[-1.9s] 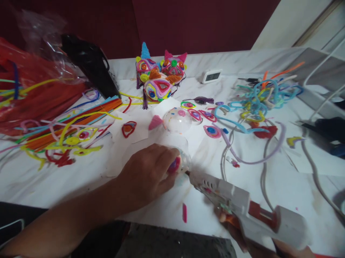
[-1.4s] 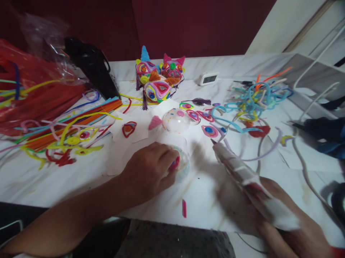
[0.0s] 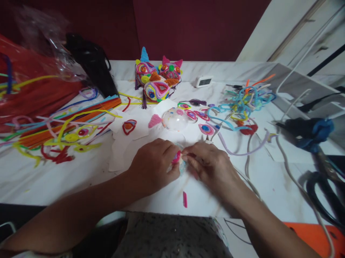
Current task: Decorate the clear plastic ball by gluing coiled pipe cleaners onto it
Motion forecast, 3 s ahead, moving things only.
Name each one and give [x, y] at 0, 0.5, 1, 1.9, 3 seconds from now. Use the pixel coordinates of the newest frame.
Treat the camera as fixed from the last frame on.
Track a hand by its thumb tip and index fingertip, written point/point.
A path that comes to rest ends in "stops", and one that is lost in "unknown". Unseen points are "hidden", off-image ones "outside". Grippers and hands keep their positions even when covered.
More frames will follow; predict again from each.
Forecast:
left hand: [171, 155]/[176, 157] [170, 156]/[179, 147] [170, 157]/[176, 146] [174, 174]/[165, 148] [166, 161]/[168, 160]
right hand: [185, 153]/[179, 161] [186, 149]/[176, 138] [165, 140]/[168, 128] [182, 153]/[159, 141] [174, 166]/[167, 144]

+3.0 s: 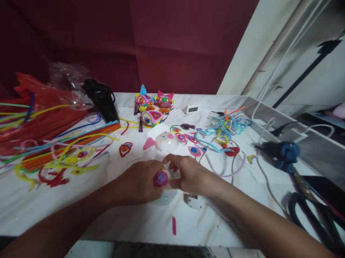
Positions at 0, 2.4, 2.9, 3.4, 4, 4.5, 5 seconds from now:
pink and blue teardrop pipe cleaner coil: [196, 151] [197, 146] [182, 138] stops
left hand: [158, 183]/[160, 183] [160, 187]/[160, 181] [158, 189]/[161, 181] [159, 188]/[161, 181] [161, 187]/[163, 177] [162, 194]/[163, 180] [161, 187]/[169, 171]
right hand: [166, 188]/[160, 166] [192, 150]/[193, 146] [198, 129]/[197, 130] [235, 190]/[235, 192] [216, 210]/[215, 193] [214, 199]/[207, 179] [214, 187]/[198, 172]

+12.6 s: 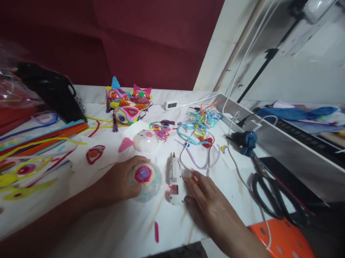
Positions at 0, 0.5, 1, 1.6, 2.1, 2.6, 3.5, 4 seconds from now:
white hot glue gun: [178, 183] [184, 192] stops
lavender pipe cleaner: [205, 168] [194, 147] [206, 145] [235, 147] [253, 153] [236, 154] [197, 157] [179, 156]
light blue pipe cleaner: [186, 138] [186, 138] [186, 138] [189, 135] [207, 132] [218, 144] stops
right hand: [192, 195]/[178, 174] [198, 152]/[199, 157] [205, 148]/[208, 153] [230, 140]/[228, 136] [262, 145]/[259, 145] unknown

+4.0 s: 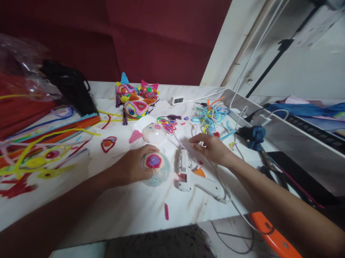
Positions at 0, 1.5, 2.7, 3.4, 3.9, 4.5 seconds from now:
lavender pipe cleaner: [186, 147] [169, 170] [168, 169] [175, 167] [171, 150] [170, 145]
left hand: [152, 171]/[158, 155] [155, 175]/[160, 155] [154, 173]/[160, 154] [154, 173]/[161, 154] [156, 172]/[160, 154] [158, 173]/[157, 149]
right hand: [191, 144]/[189, 146] [173, 168]/[171, 175] [165, 172]/[165, 178] [168, 165]/[170, 174] [168, 167]/[172, 178] [168, 167]/[173, 175]

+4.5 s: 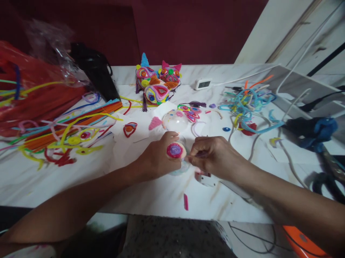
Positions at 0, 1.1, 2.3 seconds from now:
right hand: [189, 157]/[195, 166] [188, 146]/[182, 151] [184, 143]/[171, 147]

